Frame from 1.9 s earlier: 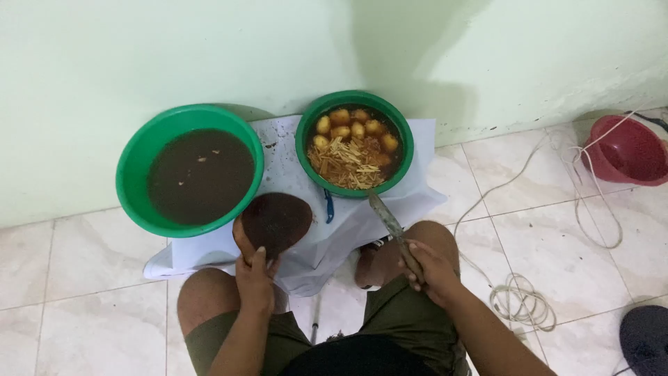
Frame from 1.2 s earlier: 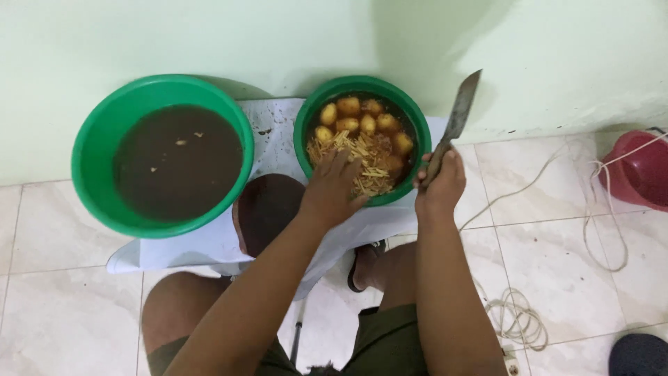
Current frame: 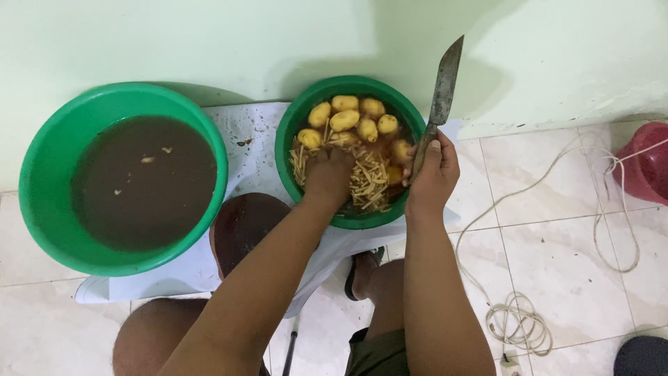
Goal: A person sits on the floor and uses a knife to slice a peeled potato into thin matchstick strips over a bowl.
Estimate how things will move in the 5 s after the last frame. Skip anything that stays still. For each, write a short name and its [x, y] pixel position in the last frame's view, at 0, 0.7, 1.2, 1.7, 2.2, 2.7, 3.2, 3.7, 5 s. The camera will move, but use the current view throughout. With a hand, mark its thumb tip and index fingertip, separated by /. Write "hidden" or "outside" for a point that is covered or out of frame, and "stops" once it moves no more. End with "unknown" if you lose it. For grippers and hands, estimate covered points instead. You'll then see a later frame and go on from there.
large metal knife: [437, 108] [438, 108] [435, 106] [433, 109] [431, 107] [438, 107] [435, 108] [426, 110] [403, 111]
peeled yellow potato: [309, 138] [309, 138] [309, 138] [309, 138] [309, 138] [309, 138] [309, 138] hidden [280, 169]
pile of thin potato strips: [353, 175] [351, 179] [345, 169] [351, 175] [332, 168] [329, 166] [336, 169] [328, 182] [328, 182]
left hand: [342, 181]/[344, 159] [338, 176]/[337, 152] [343, 184]/[342, 175] [345, 178]/[345, 173] [372, 192]/[373, 161] [357, 206]/[353, 183] [358, 185]/[353, 187] [309, 150]/[301, 141] [292, 169]/[274, 150]
right hand: [439, 142]/[432, 130] [442, 143]/[435, 130] [437, 142]/[431, 129] [435, 143]/[427, 130] [434, 142]/[426, 128] [440, 144]/[432, 130] [436, 144]/[428, 130] [429, 144]/[422, 131] [409, 145]/[404, 129]

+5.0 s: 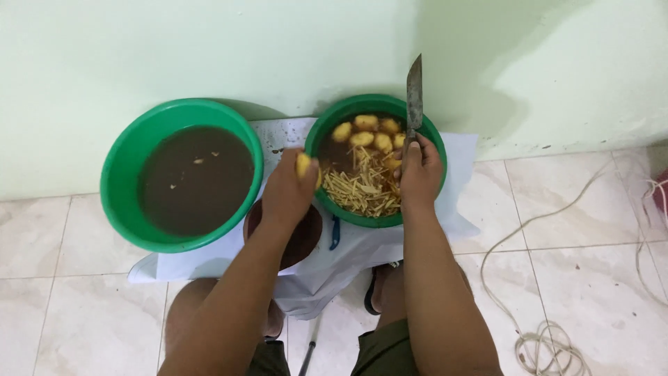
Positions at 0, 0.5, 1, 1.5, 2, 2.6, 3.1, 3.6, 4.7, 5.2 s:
large metal knife: [413, 117] [358, 148] [310, 191] [304, 225] [302, 233] [304, 242] [299, 245] [298, 243] [317, 244] [328, 229]
peeled yellow potato: [306, 167] [294, 187] [280, 195] [274, 218] [283, 227] [282, 220] [282, 219] [282, 220] [287, 216] [292, 218]
peeled potato half: hidden hidden hidden hidden hidden hidden hidden hidden [269, 222] [256, 218]
left hand: [316, 165]/[302, 150] [295, 203]/[286, 174] [285, 204]/[268, 189] [288, 222]/[262, 204] [287, 241]/[272, 216] [281, 231]/[272, 210] [278, 228]/[271, 210] [279, 228]/[272, 210] [273, 235]/[263, 214] [296, 230]/[290, 207]
right hand: [418, 146]/[415, 134] [371, 183]/[370, 169] [330, 205]/[328, 195] [310, 253]/[311, 252] [317, 251]/[307, 270] [319, 263]/[309, 286] [314, 266]/[306, 289] [308, 263]/[304, 287] [334, 260]/[326, 285] [341, 244]/[331, 263]

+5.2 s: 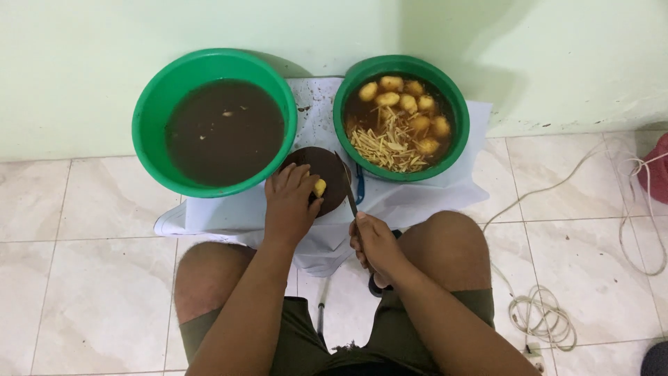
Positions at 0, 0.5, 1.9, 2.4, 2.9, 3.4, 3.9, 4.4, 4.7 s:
large metal knife: [352, 200] [353, 196] [375, 192] [393, 184] [329, 218] [321, 221] [318, 216] [319, 209] [320, 211]
peeled yellow potato: [319, 187] [319, 199] [315, 195] [315, 195] [306, 199] [303, 197] [304, 195] [302, 191] [306, 188]
peeled potato half: [282, 186] [270, 181] [301, 174] [375, 147] stops
left hand: [321, 200]/[316, 177] [319, 209]/[315, 193] [307, 182]/[289, 165] [363, 158]/[360, 139] [305, 210]/[297, 191] [305, 203]/[302, 191] [303, 201]/[299, 188] stops
right hand: [365, 214]/[354, 233] [366, 208]/[354, 231] [384, 203]/[368, 222] [400, 197]/[381, 214] [343, 233]/[334, 254] [334, 238]/[328, 261] [329, 222]/[322, 247] [332, 224]/[324, 247] [333, 227]/[325, 250]

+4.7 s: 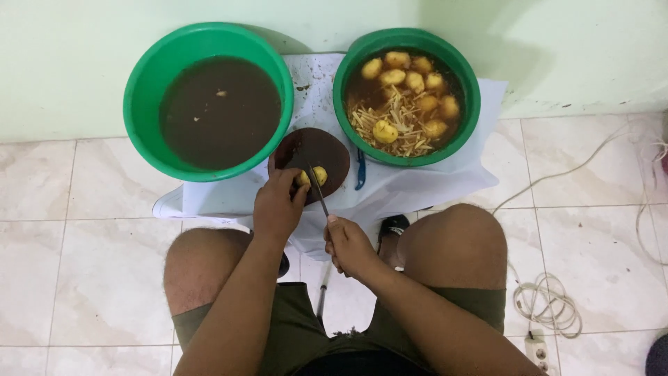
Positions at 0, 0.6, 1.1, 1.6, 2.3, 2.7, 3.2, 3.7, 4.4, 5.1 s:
peeled yellow potato: [304, 179] [300, 184] [294, 176] [296, 184] [290, 179] [292, 181] [297, 178] [295, 178] [300, 180] [301, 181]
left hand: [305, 188]/[299, 175] [308, 191]/[301, 177] [295, 185]/[293, 168] [299, 190]/[292, 173] [297, 187]/[284, 177] [300, 185]/[291, 175] [295, 186]/[288, 176] [300, 189]/[288, 179] [302, 189]/[295, 177] [299, 190]/[295, 179]

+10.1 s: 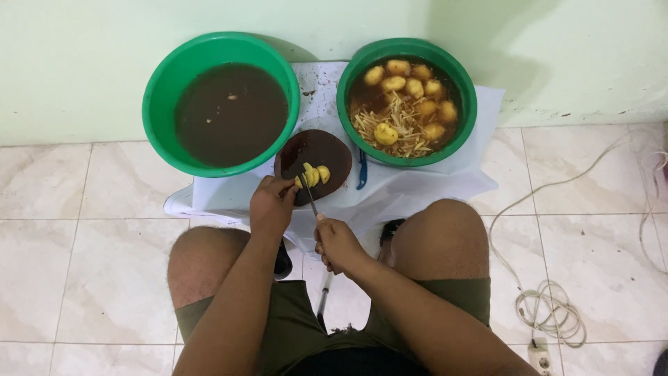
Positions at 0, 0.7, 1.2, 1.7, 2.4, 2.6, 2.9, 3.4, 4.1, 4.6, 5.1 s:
large metal knife: [312, 204] [309, 207] [311, 200] [308, 206] [309, 208] [307, 209] [306, 210] [308, 200] [328, 219] [314, 216] [329, 199]
peeled yellow potato: [299, 183] [297, 183] [296, 182] [296, 183] [295, 184] [296, 185] [298, 184] [297, 184] [312, 181] [318, 183] [320, 171]
left hand: [294, 188]/[291, 184] [294, 189]/[291, 186] [293, 188]/[288, 185] [292, 189]/[290, 186] [292, 189]/[288, 186] [290, 188]/[288, 186] [289, 189]/[288, 187] [288, 184]/[288, 181] [315, 180]/[313, 168] [330, 162]/[325, 160] [287, 185]/[282, 184]
right hand: [324, 215]/[316, 240] [319, 218]/[314, 245] [320, 211]/[314, 236] [318, 217]/[313, 241] [320, 218]/[315, 243] [320, 218]/[314, 243] [316, 217]/[313, 243] [318, 210]/[316, 233] [339, 234]/[346, 247] [327, 225]/[326, 245] [337, 204]/[330, 224]

